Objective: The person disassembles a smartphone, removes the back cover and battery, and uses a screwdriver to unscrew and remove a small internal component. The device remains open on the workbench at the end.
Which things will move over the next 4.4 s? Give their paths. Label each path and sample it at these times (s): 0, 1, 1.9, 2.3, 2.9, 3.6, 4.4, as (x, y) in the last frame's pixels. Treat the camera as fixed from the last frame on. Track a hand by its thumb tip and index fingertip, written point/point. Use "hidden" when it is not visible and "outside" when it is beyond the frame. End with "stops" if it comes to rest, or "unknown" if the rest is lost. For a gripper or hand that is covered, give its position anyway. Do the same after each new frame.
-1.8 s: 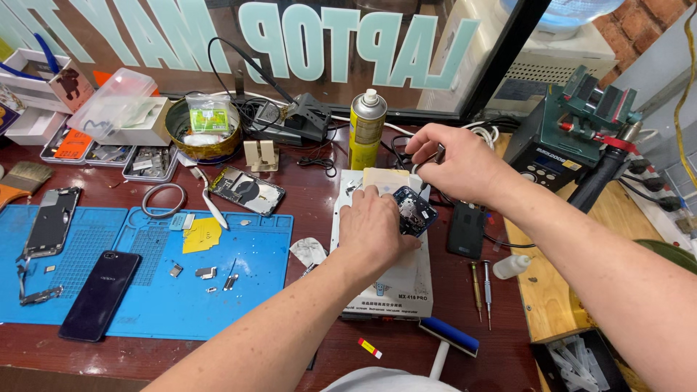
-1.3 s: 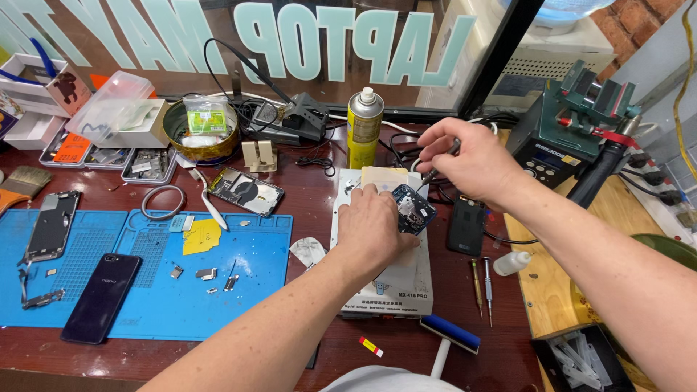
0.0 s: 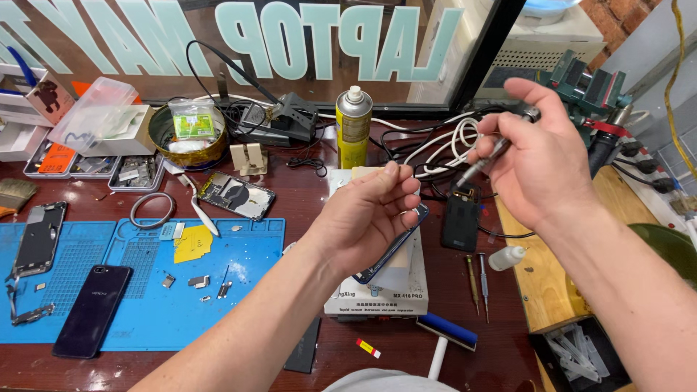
opened blue smartphone: (390, 248) (390, 248) (390, 248) (390, 248) (381, 236) stops
gray metal precision screwdriver: (487, 156) (444, 173) (445, 155) (405, 172) (406, 168) (392, 177) (380, 159)
left hand: (392, 164)/(406, 176) (424, 183)/(429, 204) (339, 193)/(347, 181) (348, 190)/(360, 192) (369, 206)/(369, 201) (395, 223)/(379, 212) (394, 223)/(377, 214)
right hand: (500, 117)/(504, 88) (444, 178)/(435, 142) (458, 128)/(450, 138) (412, 155)/(410, 140) (412, 148)/(410, 135) (381, 152)/(388, 153) (379, 165)/(355, 159)

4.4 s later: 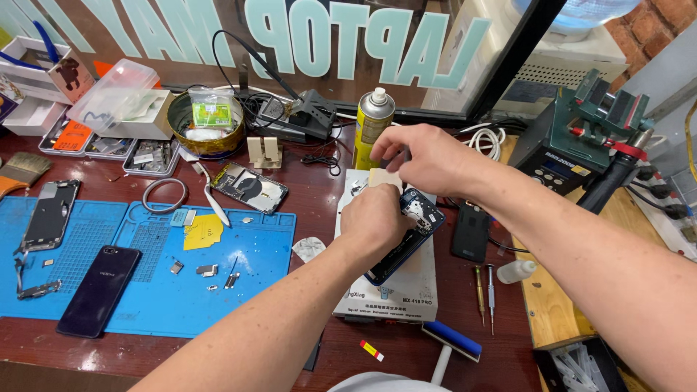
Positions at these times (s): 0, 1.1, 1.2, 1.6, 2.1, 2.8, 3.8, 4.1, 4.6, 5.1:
opened blue smartphone: (404, 238) (404, 238) (405, 238) (404, 238) (404, 238) (394, 238) stops
gray metal precision screwdriver: (404, 160) (415, 171) (418, 172) (415, 174) (414, 174) (447, 175) (461, 186) (458, 186) (441, 179) (430, 185)
left hand: (411, 225)/(394, 215) (411, 225)/(394, 215) (412, 225)/(394, 215) (412, 225)/(394, 216) (412, 224)/(394, 217) (394, 197)/(404, 189) (400, 193)/(398, 194) (401, 194)/(395, 192) (404, 185)/(396, 189) (400, 195)/(396, 191)
right hand: (402, 166)/(379, 158) (410, 161)/(396, 151) (415, 162)/(398, 151) (414, 167)/(402, 160) (417, 166)/(398, 161) (442, 161)/(434, 155) (462, 171)/(459, 163) (455, 172)/(454, 164) (428, 176)/(425, 168) (429, 165)/(438, 166)

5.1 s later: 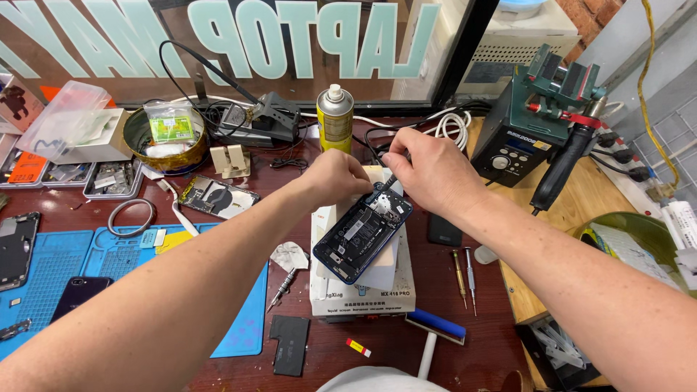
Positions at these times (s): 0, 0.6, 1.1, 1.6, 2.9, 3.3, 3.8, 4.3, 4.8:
gray metal precision screwdriver: (392, 177) (390, 182) (388, 184) (391, 182) (387, 177) (390, 177) (383, 179) (383, 179) (400, 163)
left hand: (369, 190)/(365, 186) (368, 185)/(368, 189) (363, 190)/(365, 191) (368, 193)/(363, 185) (362, 185)/(364, 189) (350, 181)/(362, 170) (358, 176)/(360, 186) (379, 197)/(378, 196) (373, 201)/(372, 195)
right hand: (388, 157)/(399, 157) (389, 157)/(398, 158) (386, 161)/(395, 157) (389, 158)/(398, 157) (382, 163)/(389, 157) (387, 164)/(385, 156) (380, 166)/(367, 160) (383, 161)/(365, 152) (403, 150)/(391, 138)

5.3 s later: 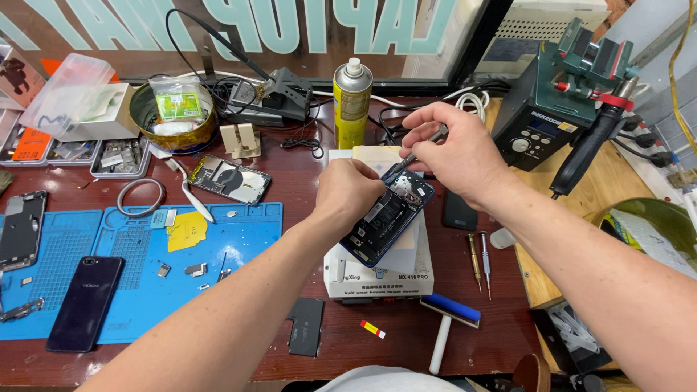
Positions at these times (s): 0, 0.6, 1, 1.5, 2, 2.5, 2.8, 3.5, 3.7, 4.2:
opened blue smartphone: (386, 218) (387, 216) (388, 218) (385, 221) (397, 225) (404, 203) (405, 204) (394, 212) stops
gray metal precision screwdriver: (414, 156) (432, 155) (443, 159) (459, 164) (464, 173) (470, 167) (458, 160) (451, 142) (443, 141) (436, 138)
left hand: (379, 190)/(377, 185) (384, 185)/(387, 176) (388, 184)/(395, 175) (395, 182)/(395, 188) (413, 206)/(410, 194) (408, 211)/(385, 188) (405, 207)/(386, 188) (384, 185)/(377, 176) stops
right hand: (413, 142)/(404, 127) (436, 140)/(433, 122) (448, 145)/(447, 129) (464, 147)/(461, 134) (463, 159)/(459, 144) (471, 151)/(467, 136) (457, 148)/(457, 132) (451, 129)/(454, 114) (443, 128)/(444, 112) (436, 123)/(432, 108)

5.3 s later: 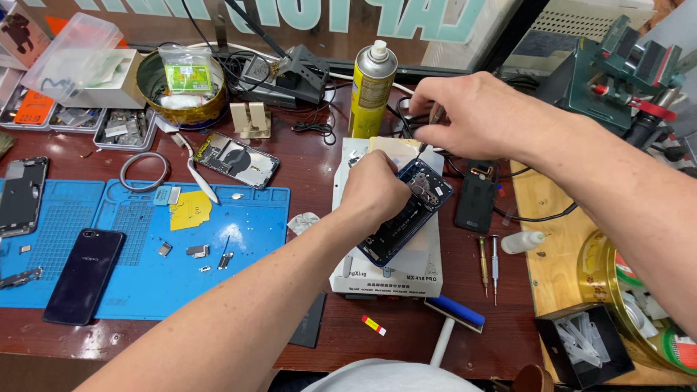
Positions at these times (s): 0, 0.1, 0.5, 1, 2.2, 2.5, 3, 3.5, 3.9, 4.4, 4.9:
opened blue smartphone: (405, 215) (404, 216) (404, 218) (406, 219) (431, 239) stops
gray metal precision screwdriver: (429, 128) (430, 132) (434, 137) (437, 136) (467, 132) (500, 142) (520, 130) (552, 137) (572, 250) (544, 262) hidden
tiny phone component: hidden hidden hidden hidden (418, 146) (421, 143) (461, 152) (505, 174) (500, 172) (460, 181) (422, 189)
left hand: (401, 188)/(392, 173) (399, 190)/(393, 175) (400, 192)/(393, 176) (400, 191)/(391, 176) (408, 136)/(412, 156) (415, 137)/(420, 150) (447, 145)/(457, 157) (498, 156)/(496, 169) (506, 174)/(504, 189) (482, 159)/(498, 185) (429, 167)/(455, 145)
right hand: (425, 127)/(424, 112) (425, 125)/(419, 111) (433, 132)/(409, 124) (431, 123)/(412, 115) (489, 113)/(484, 93) (519, 97)/(518, 69) (541, 97)/(539, 75) (613, 97)/(630, 70) (519, 170)/(505, 175) (513, 178)/(508, 191) (460, 253)/(460, 241)

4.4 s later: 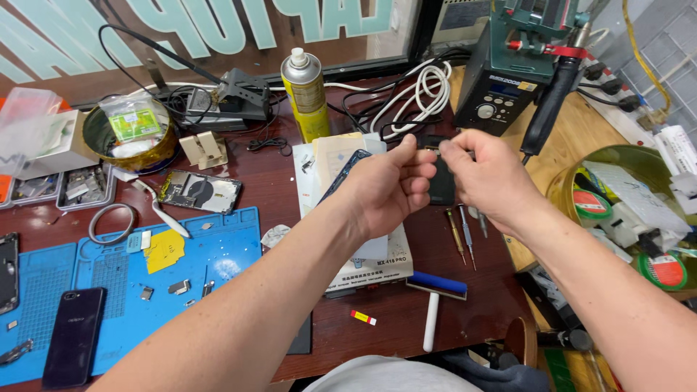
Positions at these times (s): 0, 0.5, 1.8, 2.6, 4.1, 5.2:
gray metal precision screwdriver: (481, 220) hidden (440, 242) stops
tiny phone component: (393, 162) (361, 179) hidden hidden hidden hidden
left hand: (411, 136)/(431, 157) (358, 156)/(382, 129) (290, 94)/(372, 116) (308, 92)/(350, 100) (315, 155)/(319, 144) (316, 159)/(320, 150)
right hand: (446, 147)/(446, 160) (430, 228)/(428, 217) (365, 167)/(359, 156) (360, 173)/(353, 165) (374, 137)/(371, 135) (379, 139)/(374, 135)

